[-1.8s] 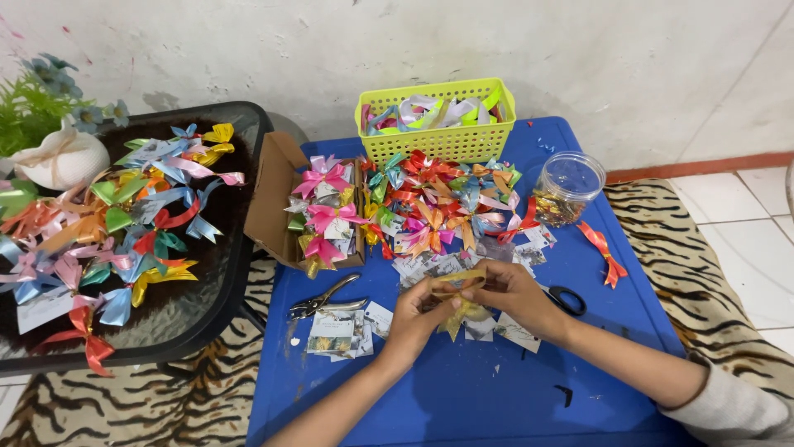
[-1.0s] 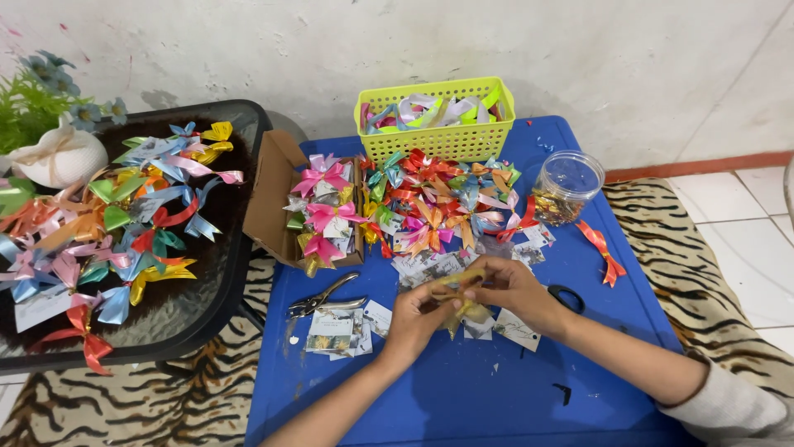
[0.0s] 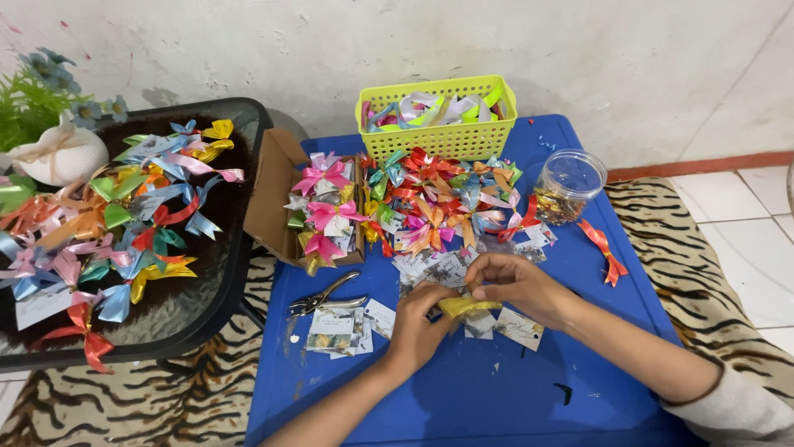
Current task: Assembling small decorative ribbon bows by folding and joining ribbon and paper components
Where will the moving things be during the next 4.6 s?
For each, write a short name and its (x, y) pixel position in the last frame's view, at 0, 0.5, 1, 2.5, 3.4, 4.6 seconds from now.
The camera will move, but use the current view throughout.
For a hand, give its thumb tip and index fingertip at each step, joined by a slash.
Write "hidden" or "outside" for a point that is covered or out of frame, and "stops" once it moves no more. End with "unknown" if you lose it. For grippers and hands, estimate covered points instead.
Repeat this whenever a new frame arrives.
gold ribbon bow: (466, 307) (462, 314) (463, 315) (460, 296) (455, 245) (456, 289)
left hand: (460, 312)/(460, 299) (452, 319)/(464, 301) (451, 315)/(457, 299) (451, 290)/(451, 287) (405, 265)/(418, 263) (456, 295)/(450, 293)
right hand: (471, 294)/(467, 285) (466, 300)/(467, 296) (466, 304)/(464, 296) (483, 267)/(464, 285) (504, 258)/(495, 251) (463, 290)/(469, 289)

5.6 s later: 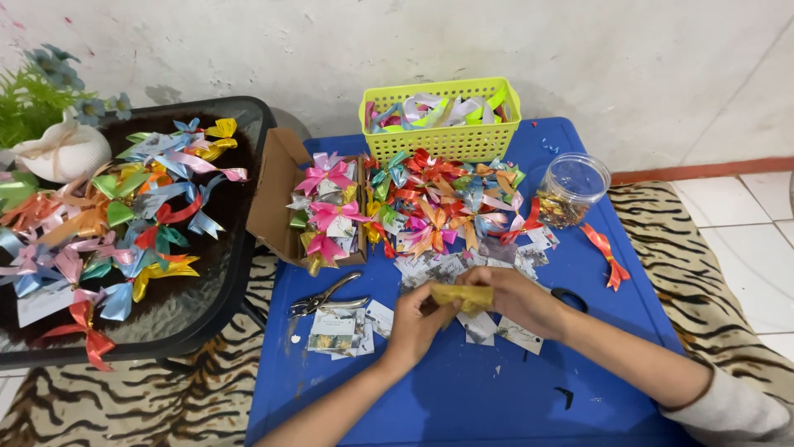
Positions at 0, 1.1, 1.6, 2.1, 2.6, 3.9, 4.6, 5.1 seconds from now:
gold ribbon bow: (462, 296) (456, 310) (463, 303) (459, 312) (459, 294) (456, 296) (454, 295) (448, 287)
left hand: (461, 303)/(457, 302) (447, 319)/(458, 301) (458, 305)/(464, 293) (466, 313)/(465, 306) (457, 297)/(458, 297) (454, 300)/(454, 298) (454, 299)/(455, 298) (446, 288)/(447, 291)
right hand: (482, 274)/(463, 298) (466, 302)/(467, 298) (470, 296)/(468, 287) (462, 309)/(461, 303) (462, 309)/(460, 282) (564, 181)/(561, 187) (564, 188)/(560, 188) (587, 163)/(576, 159)

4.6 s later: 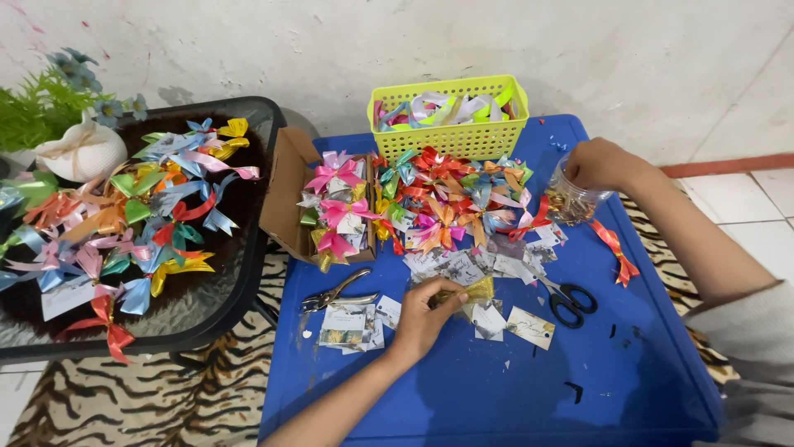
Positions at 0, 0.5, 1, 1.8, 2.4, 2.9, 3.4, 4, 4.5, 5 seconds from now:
gold ribbon bow: (466, 292) (460, 284) (457, 280) (453, 273) (465, 292) stops
gold twist tie: hidden (580, 155) (540, 203) (468, 290) (464, 288) (465, 287) (462, 285) (464, 288) hidden hidden
left hand: (466, 296)/(467, 295) (458, 285)/(459, 289) (457, 283)/(456, 282) (444, 273)/(447, 275) (464, 290)/(465, 285) (468, 291)/(465, 289) (465, 291)/(464, 290) (466, 292)/(470, 294) (465, 291)/(463, 287) (466, 291)/(461, 290)
right hand: (575, 185)/(570, 185) (599, 161)/(587, 157) (523, 264)/(504, 260) (479, 306)/(464, 275) (473, 292)/(473, 289) (473, 290)/(476, 292) (474, 293)/(473, 290) (471, 294)/(475, 297) (473, 297)/(472, 294) (474, 300)/(481, 283)

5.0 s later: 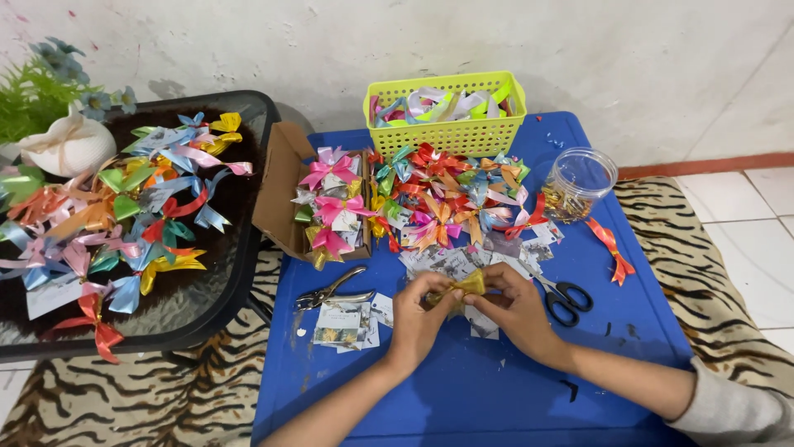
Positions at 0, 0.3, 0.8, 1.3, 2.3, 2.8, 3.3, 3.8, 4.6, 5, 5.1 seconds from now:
right hand: (467, 299)/(474, 282) (467, 296)/(473, 277) (471, 298)/(472, 270) (467, 293)/(460, 290) (468, 292)/(463, 290) (469, 293)/(464, 288) (470, 298)/(462, 283) (469, 297)/(464, 289) (466, 308)/(460, 306) (465, 300)/(463, 293) (466, 298)/(464, 291)

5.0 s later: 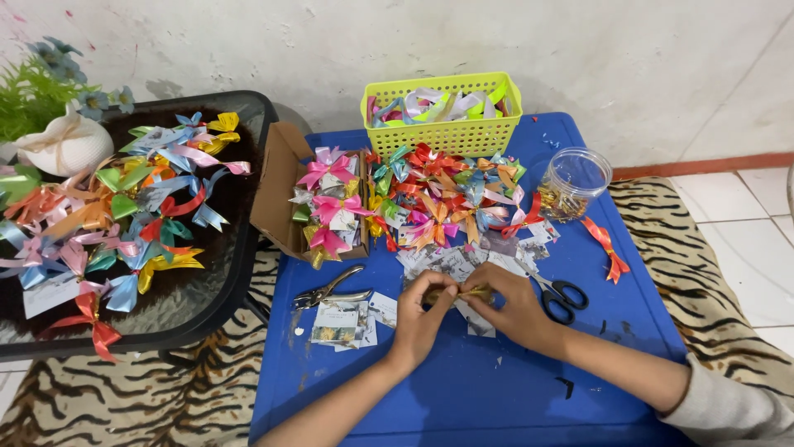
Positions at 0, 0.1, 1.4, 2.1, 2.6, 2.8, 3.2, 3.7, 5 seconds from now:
gold ribbon bow: (462, 294) (462, 292) (431, 264) (437, 265) (463, 293) stops
gold twist tie: (468, 292) (469, 291) hidden (423, 269) (461, 291) stops
small printed paper tag: hidden hidden hidden (473, 261) (466, 265) (464, 268) (463, 274) (468, 283) (468, 288)
left hand: (454, 287)/(456, 290) (456, 289)/(457, 287) (425, 266)/(423, 263) (433, 271)/(428, 262) (464, 296)/(453, 280) (464, 297)/(455, 284) (469, 301)/(463, 292) (463, 299)/(461, 291) (460, 294)/(456, 293)
right hand: (463, 298)/(461, 291) (463, 296)/(462, 289) (447, 310)/(445, 287) (475, 255)/(466, 245) (477, 267)/(469, 230) (473, 263)/(462, 251) (470, 267)/(458, 258) (467, 272)/(456, 266) (465, 277)/(456, 277)

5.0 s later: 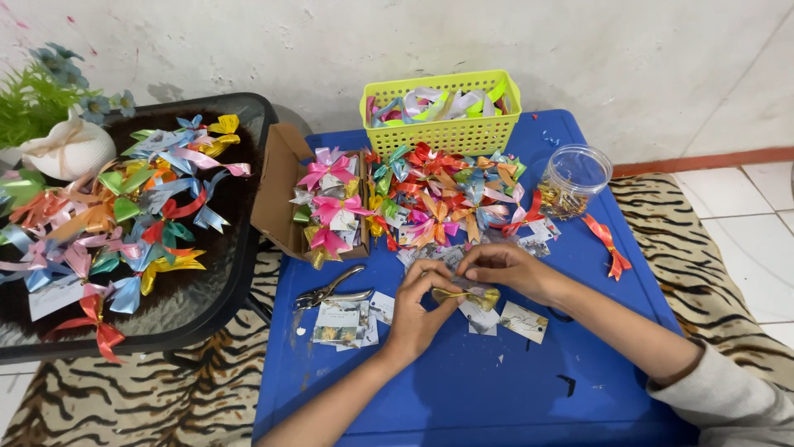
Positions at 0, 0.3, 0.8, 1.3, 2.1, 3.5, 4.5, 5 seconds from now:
gold ribbon bow: (466, 296) (455, 288) (451, 288) (451, 287) (453, 293) (453, 285) (451, 286) (442, 286)
gold twist tie: (459, 294) (450, 287) (449, 285) (448, 284) hidden (464, 278) (464, 278) hidden
small printed paper tag: (468, 286) (466, 292) (464, 298) (461, 298) (456, 303) (454, 304) stops
left hand: (460, 292)/(456, 290) (456, 286)/(451, 284) (454, 284)/(448, 283) (452, 282)/(447, 282) (453, 282)/(440, 284) (451, 279)/(450, 271) (452, 279)/(456, 276) (447, 279)/(454, 280)
right hand: (465, 275)/(456, 275) (466, 271)/(452, 273) (462, 276)/(454, 277) (465, 274)/(457, 275) (459, 280)/(453, 285) (463, 283)/(457, 277) (460, 283)/(451, 271) (467, 292)/(458, 291)

